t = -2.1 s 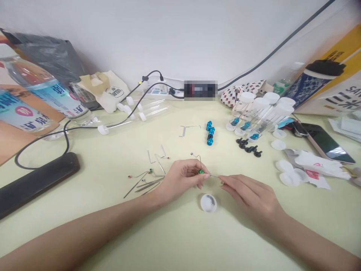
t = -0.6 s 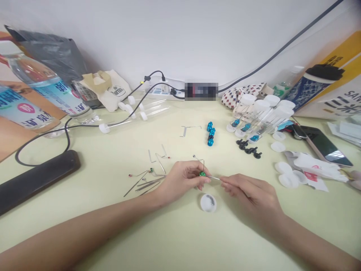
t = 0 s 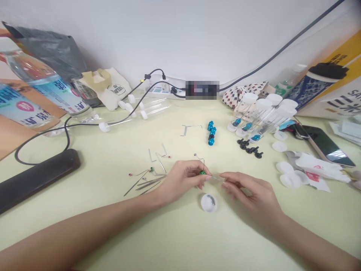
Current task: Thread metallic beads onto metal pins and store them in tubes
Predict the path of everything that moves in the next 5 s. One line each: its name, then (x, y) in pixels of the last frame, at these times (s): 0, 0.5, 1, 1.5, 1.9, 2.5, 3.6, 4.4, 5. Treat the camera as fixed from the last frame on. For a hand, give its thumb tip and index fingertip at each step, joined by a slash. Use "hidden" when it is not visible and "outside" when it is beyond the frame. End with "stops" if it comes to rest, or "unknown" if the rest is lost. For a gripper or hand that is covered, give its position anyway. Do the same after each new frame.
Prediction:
right hand: (230, 184)/(222, 179) (239, 188)/(223, 183) (240, 190)/(224, 186) (237, 186)/(221, 185) (225, 187)/(216, 189) (228, 188)/(220, 182) (230, 184)/(221, 180) (224, 180)/(217, 180) (224, 176)/(212, 172)

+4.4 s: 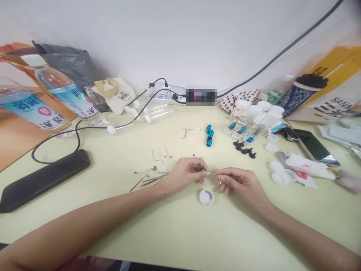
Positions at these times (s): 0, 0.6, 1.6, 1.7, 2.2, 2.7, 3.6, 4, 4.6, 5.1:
small silver hex key: (215, 175) (209, 171) (208, 171) (209, 170) (210, 173) (212, 178) (211, 172) (210, 173) (213, 175) (221, 163)
clear plastic tube with white cap: (119, 127) (119, 127) (119, 127) (119, 127) (119, 127) (119, 127) (119, 127) (119, 127) (127, 116) (148, 128)
left hand: (211, 174)/(210, 176) (209, 175)/(206, 173) (207, 174)/(206, 176) (206, 172)/(206, 174) (206, 174)/(205, 176) (208, 180)/(206, 179) (205, 176)/(206, 173) (204, 176)/(202, 174) (131, 128)/(131, 120) (148, 135)/(151, 127)
right hand: (220, 177)/(214, 177) (219, 173)/(208, 170) (217, 175)/(209, 169) (218, 174)/(212, 167) (221, 179)/(214, 177) (221, 179)/(213, 174) (220, 176)/(214, 174) (218, 175)/(215, 177) (222, 168)/(221, 179) (231, 161)/(227, 166)

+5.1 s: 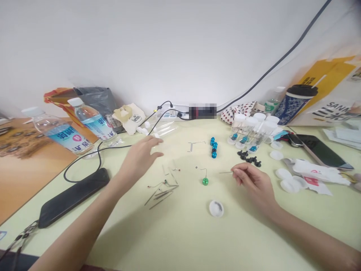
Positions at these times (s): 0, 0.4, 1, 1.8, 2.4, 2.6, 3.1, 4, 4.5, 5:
small silver hex key: (227, 172) (242, 153) (257, 143) hidden hidden hidden hidden hidden hidden hidden
clear plastic tube with white cap: (160, 145) (208, 150) (202, 138) (189, 149) stops
black thumb screw: (258, 163) (258, 163) (258, 163) (258, 164) (227, 180) (220, 177) (218, 173) (213, 185) (210, 183) (214, 184)
left hand: (160, 151)/(162, 144) (201, 151)/(210, 146) (206, 146)/(205, 141) (182, 152)/(177, 146) (211, 191)/(204, 181) (210, 185)/(208, 182) (205, 181)/(205, 177) (208, 187)/(208, 181) (206, 184)/(207, 180) (204, 179)/(206, 177)
right hand: (237, 170)/(234, 175) (253, 157)/(249, 155) (265, 146)/(260, 145) (260, 163)/(262, 166) (224, 184)/(220, 183) (220, 177)/(215, 177) (220, 179)/(211, 171) (220, 190)/(212, 183) (221, 187)/(210, 185) (216, 185)/(211, 186)

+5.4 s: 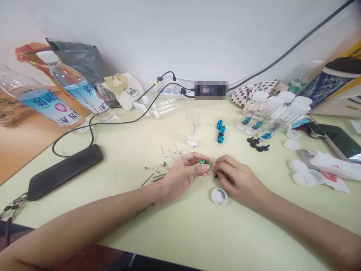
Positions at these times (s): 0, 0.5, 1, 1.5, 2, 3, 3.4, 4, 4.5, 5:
green metallic bead with bent wire pin: (205, 163) (203, 161) (208, 166) (207, 166) (207, 170) (209, 171) (209, 172) (210, 174) (207, 168) (209, 172)
left hand: (209, 167)/(210, 162) (208, 165)/(207, 161) (213, 171)/(213, 166) (211, 172)/(211, 166) (212, 176)/(210, 170) (215, 182)/(212, 172) (215, 182)/(213, 172) (216, 185)/(213, 174) (212, 175)/(209, 168) (215, 181)/(211, 171)
right hand: (221, 174)/(215, 175) (220, 174)/(214, 173) (223, 176)/(218, 171) (225, 175)/(219, 170) (224, 179)/(220, 174) (225, 179)/(219, 174) (223, 182)/(221, 179) (227, 177)/(219, 176) (223, 176)/(218, 170) (228, 175)/(223, 179)

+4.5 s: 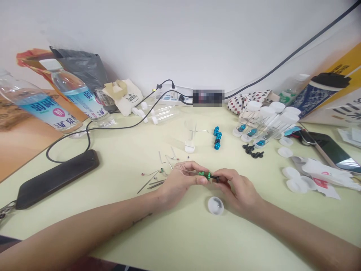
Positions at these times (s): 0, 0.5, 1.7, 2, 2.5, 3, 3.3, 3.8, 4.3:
left hand: (209, 182)/(206, 175) (212, 188)/(208, 178) (211, 185)/(209, 177) (212, 188)/(210, 178) (213, 190)/(210, 180) (212, 186)/(209, 177) stops
right hand: (220, 183)/(215, 177) (225, 182)/(219, 186) (219, 183)/(216, 184) (217, 186)/(217, 186) (219, 191)/(219, 188) (216, 184)/(217, 184) (220, 182)/(217, 183) (216, 185)/(219, 185) (215, 186)/(218, 185)

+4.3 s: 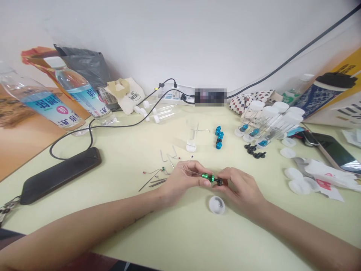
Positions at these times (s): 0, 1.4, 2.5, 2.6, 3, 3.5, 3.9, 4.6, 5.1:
right hand: (217, 185)/(219, 185) (216, 185)/(219, 185) (223, 184)/(220, 187) (224, 185)/(221, 187) (218, 182)/(218, 181) (218, 182)/(218, 181) (221, 180)/(217, 182) (217, 182)/(216, 181) (219, 182)/(218, 179)

